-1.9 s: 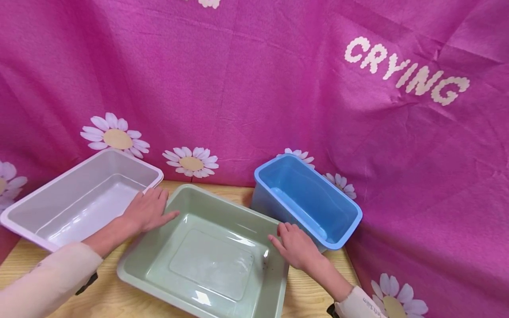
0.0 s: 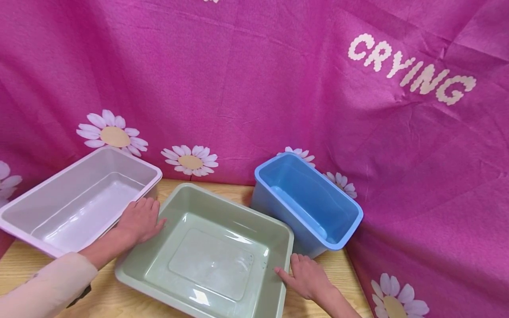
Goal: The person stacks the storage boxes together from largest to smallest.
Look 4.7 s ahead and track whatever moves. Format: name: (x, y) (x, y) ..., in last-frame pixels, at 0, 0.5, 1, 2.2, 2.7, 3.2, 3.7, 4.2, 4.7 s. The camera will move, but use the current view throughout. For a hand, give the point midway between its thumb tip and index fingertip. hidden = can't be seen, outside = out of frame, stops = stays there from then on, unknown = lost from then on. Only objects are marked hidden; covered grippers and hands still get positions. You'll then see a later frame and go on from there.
green plastic storage box: (210, 254) (209, 255) (209, 255) (206, 258) (205, 259) (205, 261) stops
left hand: (167, 213) (163, 216) (162, 218) (152, 227) (148, 232) (145, 240) (144, 245) stops
right hand: (287, 264) (287, 262) (284, 266) (287, 255) (287, 252) (286, 253) (285, 253) (282, 252) (281, 252)

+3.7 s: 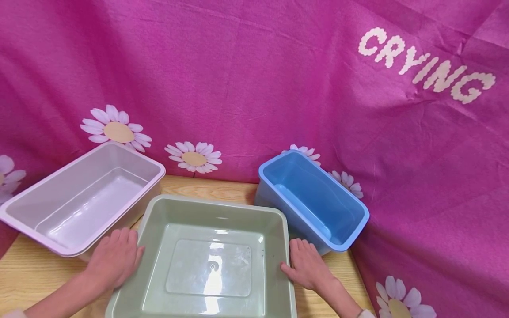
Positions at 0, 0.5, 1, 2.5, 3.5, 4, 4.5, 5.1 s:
left hand: (147, 243) (143, 243) (144, 243) (154, 230) (186, 213) (198, 208) (207, 200) (222, 188)
right hand: (288, 253) (285, 252) (284, 252) (284, 249) (295, 245) (302, 245) (308, 245) (327, 244)

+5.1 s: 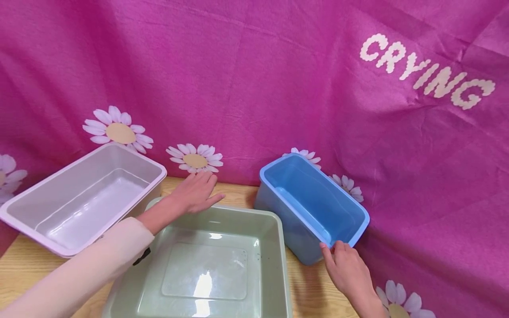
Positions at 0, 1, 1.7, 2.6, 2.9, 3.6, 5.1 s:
left hand: (223, 190) (237, 180) (250, 174) (264, 175) stops
right hand: (328, 247) (341, 246) (345, 246) (349, 243) (349, 243) (352, 243) (354, 238)

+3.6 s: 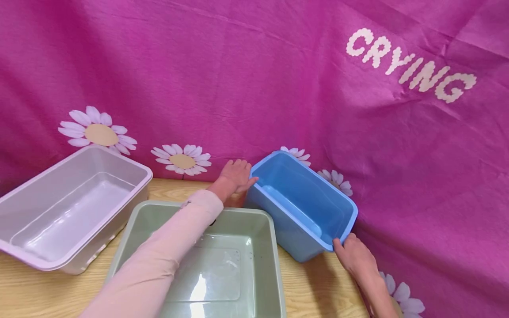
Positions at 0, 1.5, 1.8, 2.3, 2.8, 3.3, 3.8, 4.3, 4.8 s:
blue plastic storage box: (301, 204) (299, 203) (299, 202) (299, 200) (301, 194) (300, 186) (298, 181) (295, 173) (290, 173)
left hand: (255, 175) (256, 172) (257, 173) (255, 172) (255, 166) (254, 159) (249, 154) (243, 151) (234, 154)
right hand: (342, 238) (345, 233) (345, 232) (347, 228) (350, 223) (353, 218) (351, 212) (352, 206) (351, 205)

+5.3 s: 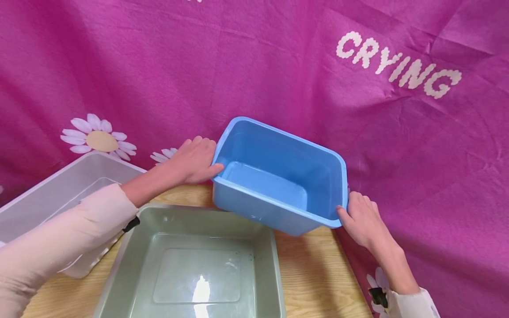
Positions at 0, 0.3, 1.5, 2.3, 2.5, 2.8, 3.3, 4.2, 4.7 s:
blue plastic storage box: (279, 177) (273, 179) (249, 191) (233, 205) (232, 207) (228, 213) (223, 222) (214, 237) (212, 240)
left hand: (220, 161) (211, 168) (178, 193) (155, 217) (151, 221) (148, 228) (145, 234) (144, 247) (144, 250)
right hand: (341, 203) (338, 204) (332, 215) (326, 231) (325, 234) (321, 238) (315, 241) (301, 250) (296, 251)

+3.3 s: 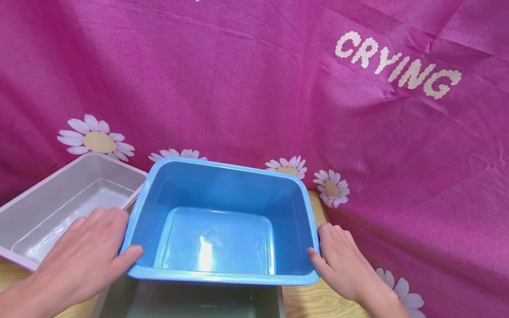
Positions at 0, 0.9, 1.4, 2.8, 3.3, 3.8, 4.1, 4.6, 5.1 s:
blue plastic storage box: (220, 223) (212, 238) (210, 242) (204, 250) (204, 251) (202, 253) (202, 253) (203, 253) (210, 250)
left hand: (142, 236) (142, 249) (142, 252) (140, 262) (141, 261) (142, 263) (140, 262) (141, 264) (149, 262)
right hand: (314, 243) (299, 251) (294, 252) (285, 257) (284, 258) (283, 258) (282, 258) (282, 257) (288, 256)

